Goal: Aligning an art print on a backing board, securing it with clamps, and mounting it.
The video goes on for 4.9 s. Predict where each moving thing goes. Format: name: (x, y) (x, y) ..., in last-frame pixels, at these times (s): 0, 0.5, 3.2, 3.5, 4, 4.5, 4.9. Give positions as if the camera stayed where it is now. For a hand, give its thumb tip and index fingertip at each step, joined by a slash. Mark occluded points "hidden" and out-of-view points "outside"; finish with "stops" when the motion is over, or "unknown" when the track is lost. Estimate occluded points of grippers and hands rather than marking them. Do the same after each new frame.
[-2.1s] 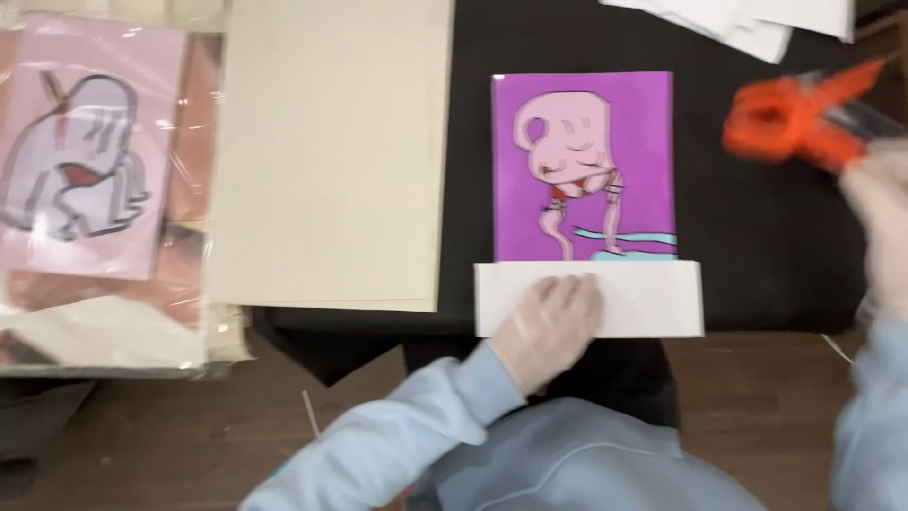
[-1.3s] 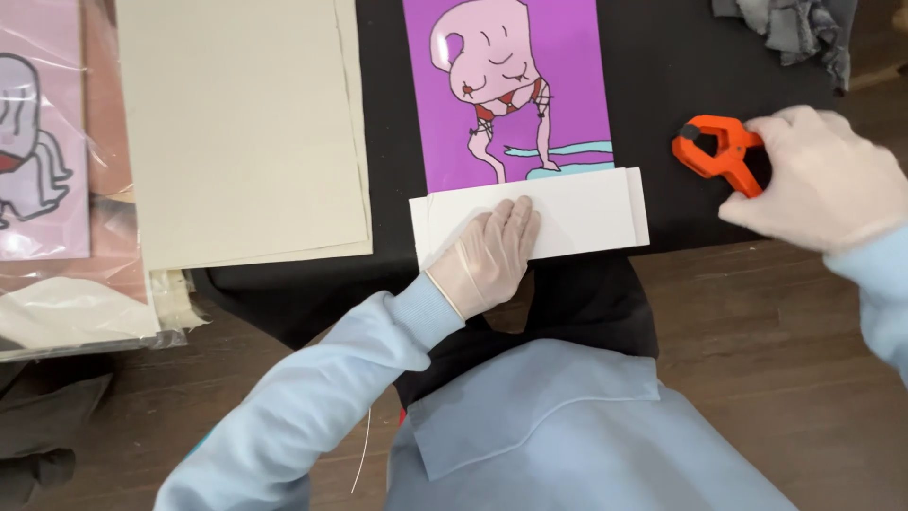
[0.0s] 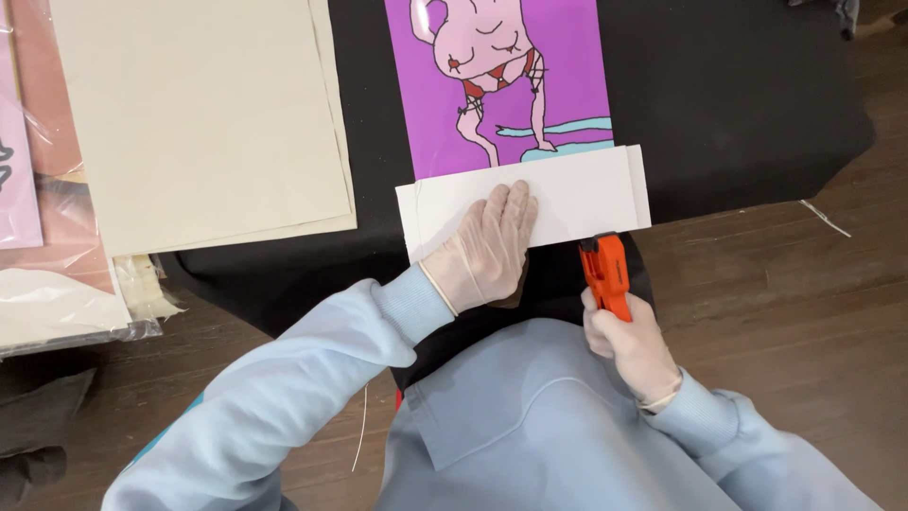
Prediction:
orange spring clamp: (607, 275) (608, 243) (605, 288) stops
orange spring clamp: hidden hidden (737, 367) (518, 367) (469, 328) (459, 339) (481, 314)
left hand: (513, 239)/(525, 192) (510, 238)/(525, 194) (467, 254)/(513, 230) (463, 254)/(513, 229) (489, 251)/(511, 221) (509, 236)/(510, 208) (467, 236)/(499, 216)
right hand: (592, 320)/(587, 313) (588, 281)/(589, 280) (700, 458)/(676, 414) (511, 409)/(512, 401) (467, 355)/(466, 356) (456, 338)/(446, 335) (591, 408)/(569, 369)

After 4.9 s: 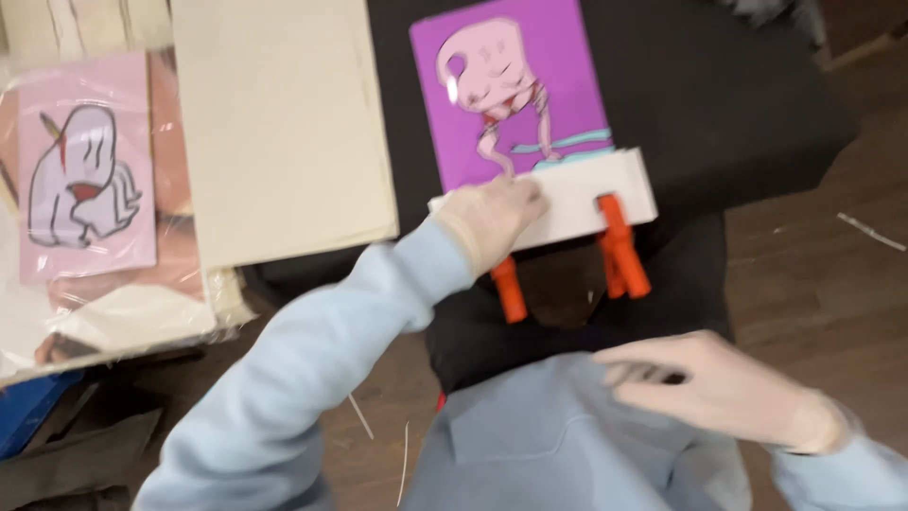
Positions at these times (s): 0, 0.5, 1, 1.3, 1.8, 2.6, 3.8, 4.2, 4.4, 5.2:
white paper sheet: hidden outside outside outside (514, 13) (513, 68) (522, 79) stops
dark grey cloth: (780, 14) (780, 14) (780, 14) (780, 14) (780, 14) (780, 14) (800, 47) (582, 91) (592, 92) (481, 76)
left hand: (512, 222)/(540, 205) (520, 322)/(538, 283) (569, 269)/(570, 237) (596, 260)/(586, 236) (594, 241)/(580, 225) (592, 218)/(573, 210) (594, 132)/(506, 99) (595, 133)/(510, 95) (594, 138)/(508, 98) (608, 134)/(520, 100)
right hand: (626, 369)/(606, 341) outside outside outside (614, 68)/(577, 61) (576, 122)/(511, 84) (796, 48)/outside (621, 60)/(575, 70) (597, 94)/(575, 85) (490, 60)/(465, 69)

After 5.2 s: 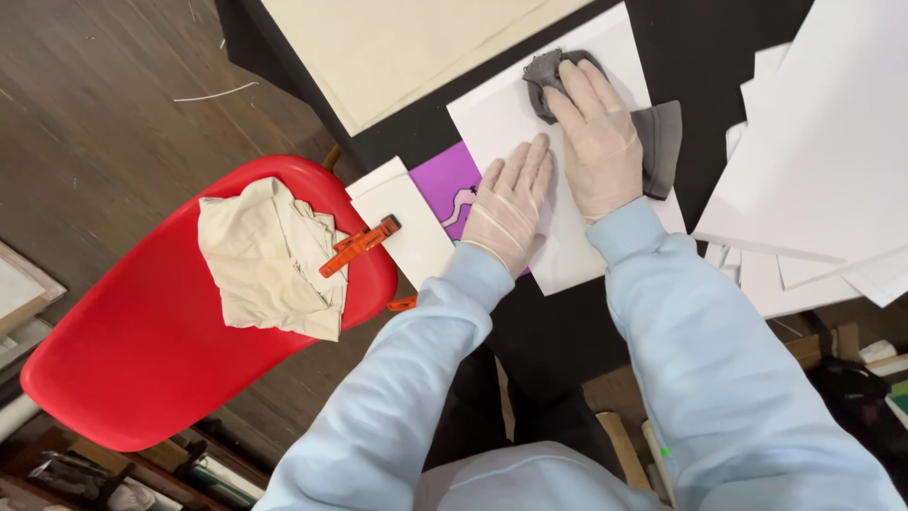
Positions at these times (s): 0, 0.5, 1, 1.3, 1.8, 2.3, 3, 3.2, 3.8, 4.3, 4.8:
white backing board strips: (410, 227) (410, 227) (410, 227) (410, 227) (410, 227) (410, 227) (410, 227) (410, 227) (410, 227) (410, 227) (427, 247)
dark grey cloth: (570, 85) (618, 225) (592, 238) (599, 240) (588, 156) (574, 74) (607, 168) (619, 205) (610, 304) (592, 338) (592, 338)
left hand: (539, 239)/(548, 151) (542, 245)/(546, 152) (545, 244)/(547, 154) (543, 244)/(547, 153) (544, 240)/(548, 150) (540, 230)/(546, 151) (540, 240)/(542, 147) (544, 241)/(544, 148) (547, 235)/(548, 144) (546, 221)/(549, 149) (429, 277)/(393, 261)
right hand: (570, 117)/(554, 93) (621, 249)/(606, 226) (599, 258)/(586, 239) (605, 253)/(597, 237) (590, 180)/(581, 158) (562, 125)/(551, 99) (603, 205)/(592, 178) (613, 235)/(604, 212) (587, 320)/(579, 303) (566, 239)/(565, 209) (570, 226)/(566, 208)

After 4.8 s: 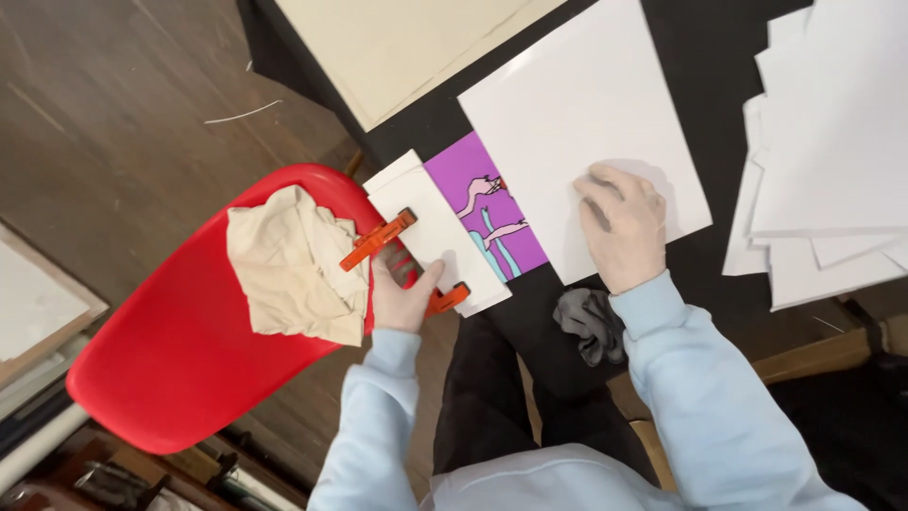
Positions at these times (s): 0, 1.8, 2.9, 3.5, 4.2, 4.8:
orange spring clamp: (447, 299) (447, 299) (447, 299) (447, 299) (443, 284) (440, 269)
orange spring clamp: (377, 238) (377, 238) (377, 238) (383, 219) outside outside
white backing board strips: (437, 234) (429, 247) (409, 135) stops
white paper sheet: (585, 135) (819, 141) (766, 123) stops
left hand: (437, 262)/(402, 246) (439, 253)/(413, 236) (369, 267)/(334, 258) (374, 239)/(365, 229) outside (439, 282)/(414, 247)
right hand: (583, 204)/(578, 185) (798, 195)/(833, 160) (466, 245)/(453, 205) (472, 240)/(458, 199) (488, 217)/(482, 197) (478, 194)/(461, 160)

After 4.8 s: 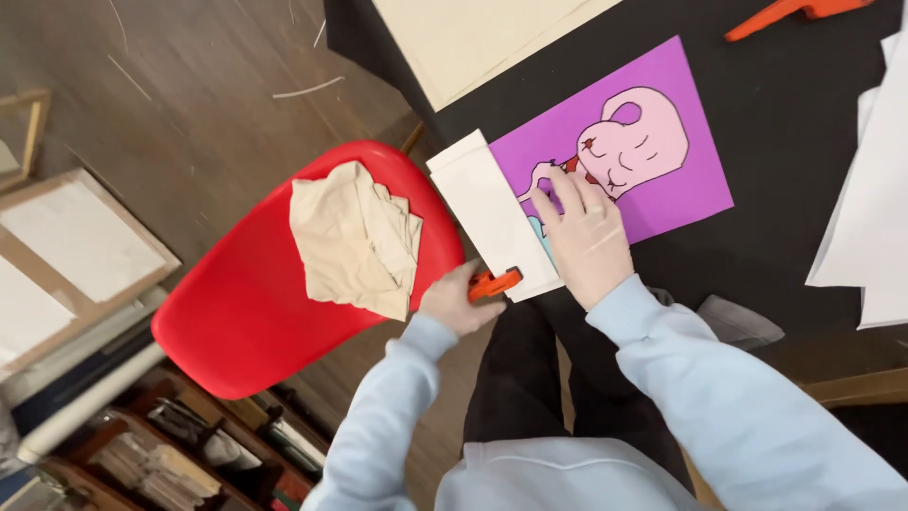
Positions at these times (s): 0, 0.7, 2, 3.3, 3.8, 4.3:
orange spring clamp: (494, 284) (452, 205) outside stops
white backing board strips: (495, 216) (495, 216) (470, 220) (458, 259) (453, 260) (409, 312)
left hand: (496, 305)/(473, 265) (466, 231)/(453, 188) (516, 220)/(435, 214) (463, 268)/(461, 216) (442, 280)/(446, 223) (398, 308)/(380, 266)
right hand: (551, 228)/(537, 192) (563, 226)/(547, 183) (581, 221)/(602, 171) (503, 319)/(536, 298) (494, 323)/(521, 306) (468, 373)/(466, 366)

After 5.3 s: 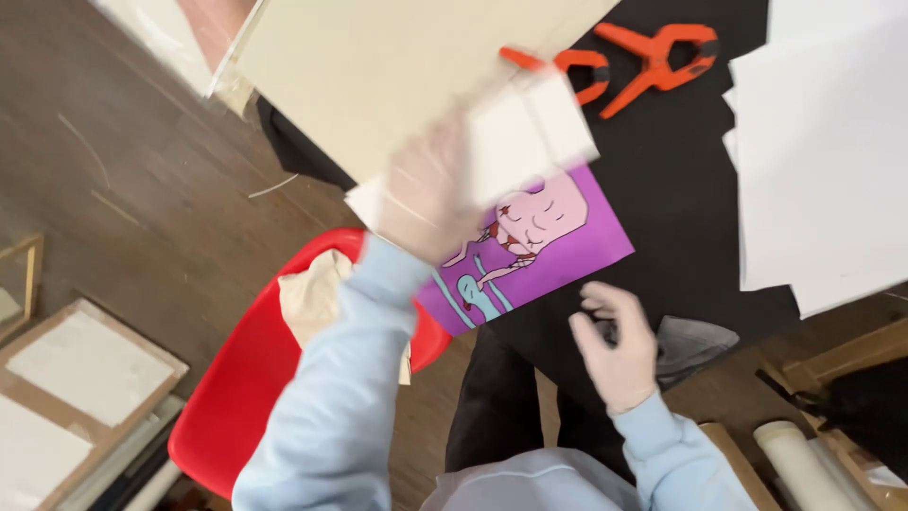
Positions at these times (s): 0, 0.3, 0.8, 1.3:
white backing board strips: (490, 149) (686, 210) (727, 205) (727, 205)
left hand: (479, 189)/(463, 108) (715, 227)/(755, 208) (521, 308)/(481, 273) (454, 320)/(417, 301)
right hand: (579, 321)/(585, 299) (609, 353)/(608, 343) (605, 310)/(622, 276) (574, 267)/(594, 226)

